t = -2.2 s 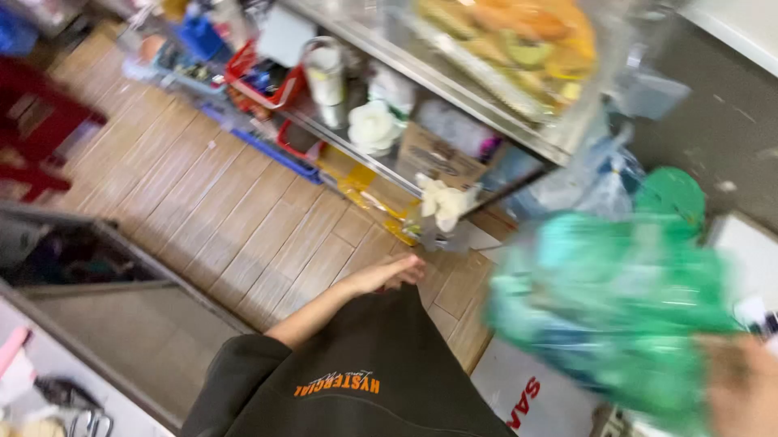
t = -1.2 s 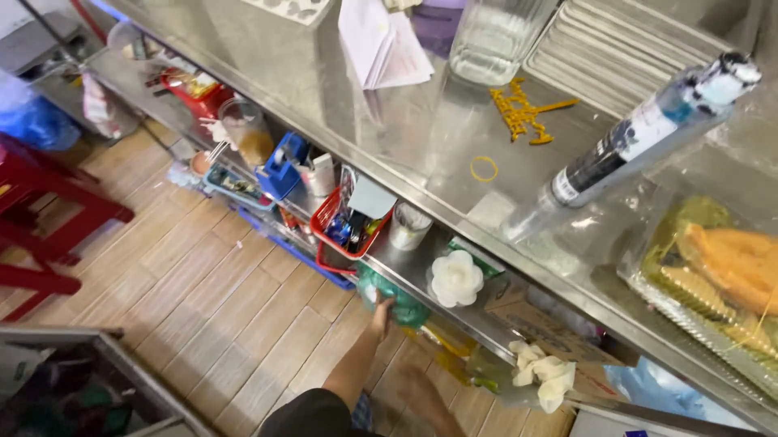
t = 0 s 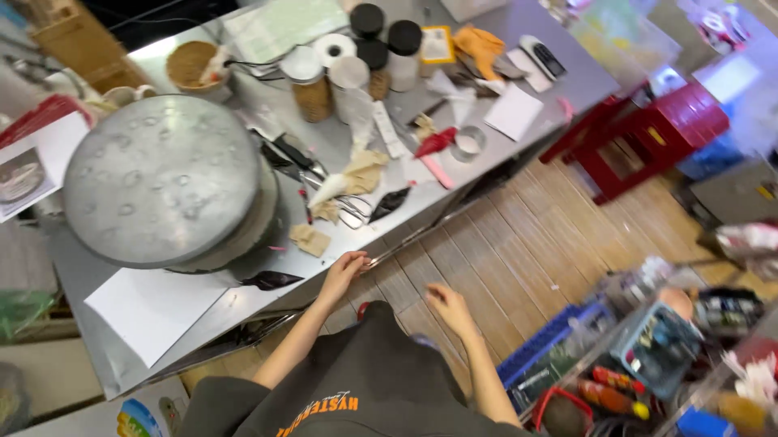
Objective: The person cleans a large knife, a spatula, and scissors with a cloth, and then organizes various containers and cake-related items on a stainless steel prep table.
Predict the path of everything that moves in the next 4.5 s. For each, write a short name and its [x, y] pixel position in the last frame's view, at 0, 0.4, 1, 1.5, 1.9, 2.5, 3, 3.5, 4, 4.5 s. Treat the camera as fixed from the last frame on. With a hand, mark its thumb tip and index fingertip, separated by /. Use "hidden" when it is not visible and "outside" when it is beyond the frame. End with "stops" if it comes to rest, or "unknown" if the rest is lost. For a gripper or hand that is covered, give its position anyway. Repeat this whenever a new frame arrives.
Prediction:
bunch of chocolate piping bags: [447, 100] [447, 100] [458, 63] outside [420, 6] [224, 13] outside outside outside outside
paper with cake photo: [34, 170] [34, 170] [34, 170] [34, 170] [34, 170] [34, 170] [66, 134] outside outside outside
red plastic basket with liner: [43, 118] [43, 118] [43, 118] [43, 118] [43, 118] [43, 118] [43, 118] [43, 118] [43, 118] [60, 133]
left hand: [359, 258]/[365, 255] [347, 222]/[353, 216] [439, 88]/[438, 75] [478, 35]/[472, 10] [353, 113]/[361, 89] [117, 229]/[131, 209] [60, 158]/[78, 156] outside outside outside
right hand: [432, 294]/[432, 283] [429, 148]/[436, 129] [470, 72]/[471, 66] [470, 30]/[464, 30] [411, 40]/[402, 42] [272, 26]/[267, 34] [33, 158]/[16, 155] [29, 122]/[1, 112] [66, 152]/[100, 144] [65, 176]/[64, 145]

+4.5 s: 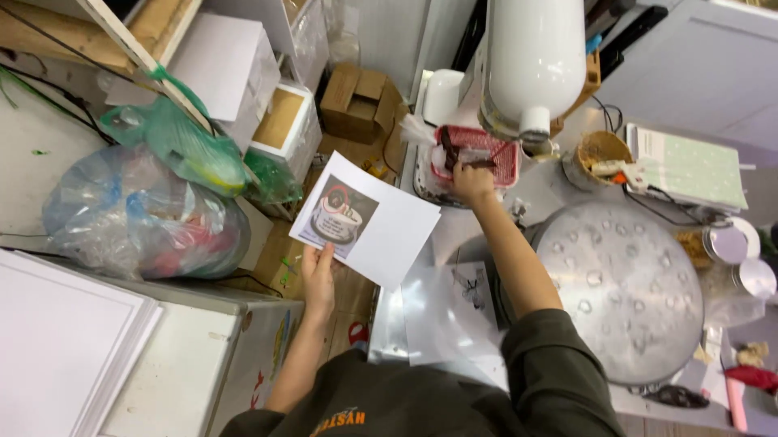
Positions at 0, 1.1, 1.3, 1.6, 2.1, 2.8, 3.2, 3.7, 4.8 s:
bunch of chocolate piping bags: [455, 154] [419, 259] [419, 259] [419, 259] [419, 259] [431, 247] [439, 255] [417, 230] hidden
paper with cake photo: [365, 221] [438, 251] [394, 272] [400, 300] [455, 256] [434, 245] [437, 257] [420, 222] hidden
paper with butterfly drawing: [450, 313] [450, 313] [450, 313] [450, 313] [450, 313] [450, 313] [450, 313] [445, 303] [482, 298]
red plastic basket with liner: [477, 158] [441, 241] [441, 241] [441, 241] [441, 241] [443, 238] [431, 250] [431, 226] [450, 220]
left hand: [327, 246]/[329, 234] [395, 298]/[410, 267] [397, 282]/[397, 248] [396, 282]/[411, 263] [397, 279]/[379, 235] [413, 247]/[425, 235] [424, 256]/[427, 252] [441, 239]/[440, 242] [448, 268]/[463, 242]
right hand: [442, 184]/[460, 160] [431, 273]/[430, 263] [400, 295]/[397, 291] [406, 294]/[395, 288] [457, 264]/[458, 255] [419, 246]/[420, 241] [446, 274]/[444, 263] [464, 320]/[496, 309] [527, 340]/[534, 320]

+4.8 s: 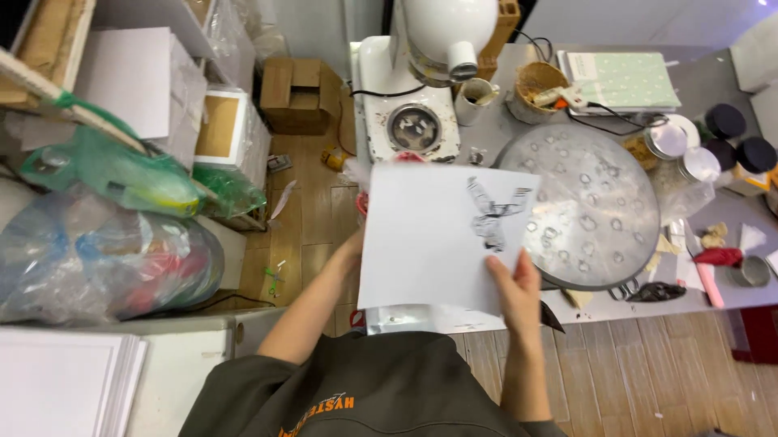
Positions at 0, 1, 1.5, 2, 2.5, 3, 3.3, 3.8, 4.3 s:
paper with butterfly drawing: [446, 238] [345, 304] [335, 270] [344, 270] [368, 248] [356, 263] [358, 272] [366, 272] [356, 259]
red plastic basket with liner: [395, 176] [383, 196] stops
left hand: [407, 220]/[415, 194] [370, 253]/[381, 245] [375, 254]/[378, 245] [376, 266]/[384, 248] [382, 257]/[380, 249] [376, 254]/[373, 250] [373, 262]/[367, 261] [370, 267]/[384, 255] [380, 256]/[372, 250]
right hand: [492, 258]/[494, 240] [418, 278]/[412, 261] [424, 255]/[411, 229] [428, 262]/[419, 269] [400, 249]/[393, 247] [390, 259]/[385, 255] [394, 264]/[392, 254] [401, 265]/[394, 264] [390, 257]/[390, 243]

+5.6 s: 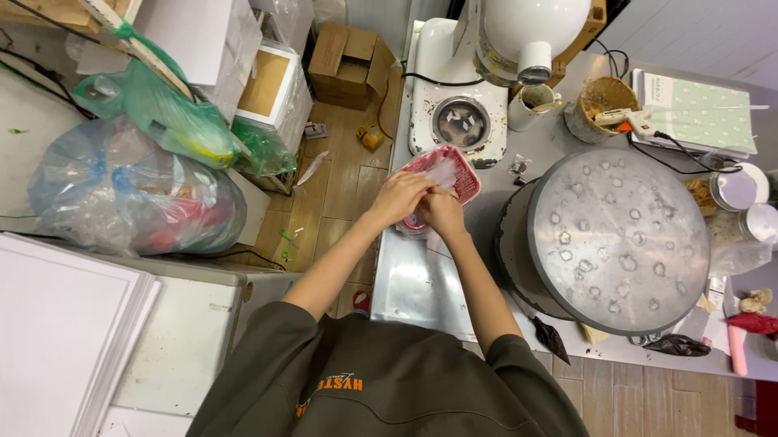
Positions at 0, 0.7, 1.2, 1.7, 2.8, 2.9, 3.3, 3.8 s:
paper with butterfly drawing: [438, 180] [434, 192] [423, 198] [434, 210] hidden hidden hidden hidden
red plastic basket with liner: [438, 186] [438, 191] [432, 194] [428, 210] [445, 210] [435, 212] stops
round metal cake turntable: [620, 238] [620, 238] [620, 238] [620, 238] [620, 238] [620, 238] [609, 233] [631, 209]
left hand: [423, 193]/[427, 185] [424, 231]/[426, 192] [408, 241]/[419, 200] [417, 220]/[421, 212] [442, 246]/[445, 235] [467, 264]/[467, 248] [517, 255]/[486, 226] [523, 225]/[511, 220]
right hand: [420, 204]/[424, 200] [426, 217]/[429, 218] [421, 228]/[414, 209] [414, 256]/[414, 235] [593, 349]/[584, 336] [634, 362]/[634, 340] [641, 304]/[607, 289] [638, 269]/[624, 248]

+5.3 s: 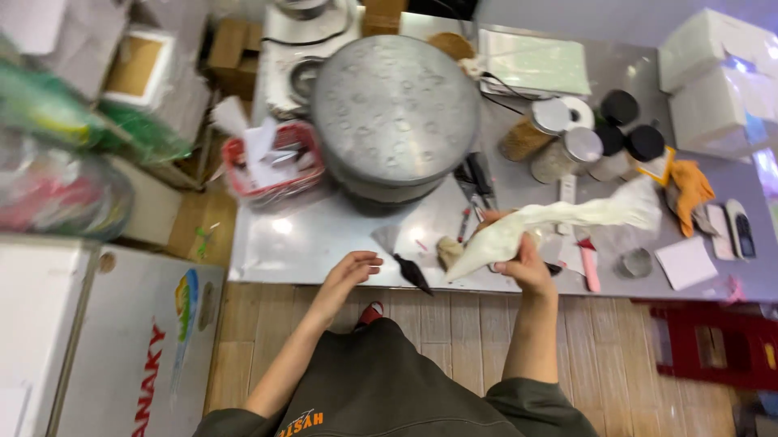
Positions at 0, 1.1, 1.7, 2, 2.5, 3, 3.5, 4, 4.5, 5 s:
white cream piping bag: [523, 228] [136, 352] outside outside outside outside outside outside hidden hidden
left hand: [364, 268]/[374, 258] outside outside outside outside outside outside outside outside outside
right hand: [502, 265]/[488, 218] [99, 401]/[104, 394] outside outside outside outside outside outside outside outside

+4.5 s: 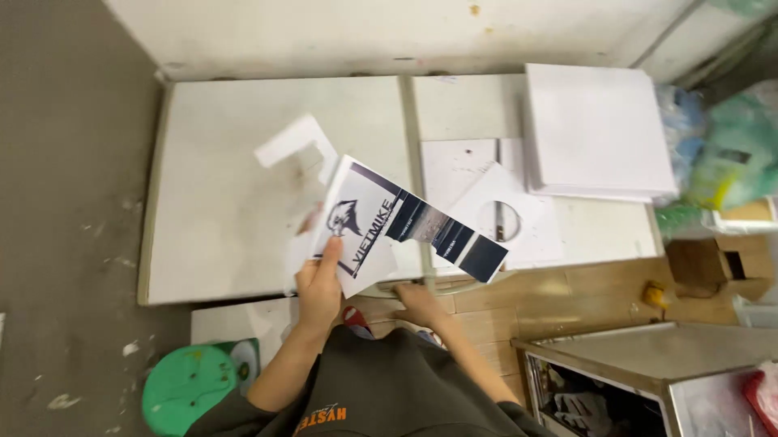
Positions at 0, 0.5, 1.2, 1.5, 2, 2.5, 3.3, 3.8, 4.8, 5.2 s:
red plastic basket with liner: [765, 395] [765, 395] [765, 395] [765, 395] [765, 395] [765, 395] [765, 395] [765, 395] outside outside
printed paper cutout scraps: [362, 221] [555, 211] [699, 278] [697, 291] [769, 304] outside outside outside outside outside
white chest freezer lid: [280, 188] [291, 151] [291, 151] [291, 151] hidden hidden hidden hidden hidden hidden
left hand: [336, 248]/[332, 222] [511, 247]/[531, 228] [637, 275]/[634, 263] [647, 283]/[640, 286] [694, 308]/[690, 316] outside outside outside outside [747, 312]/[745, 312]
right hand: [392, 318]/[385, 286] [540, 213]/[549, 196] [639, 273]/[656, 268] [644, 300]/[664, 298] [692, 343]/[702, 323] outside outside outside outside outside

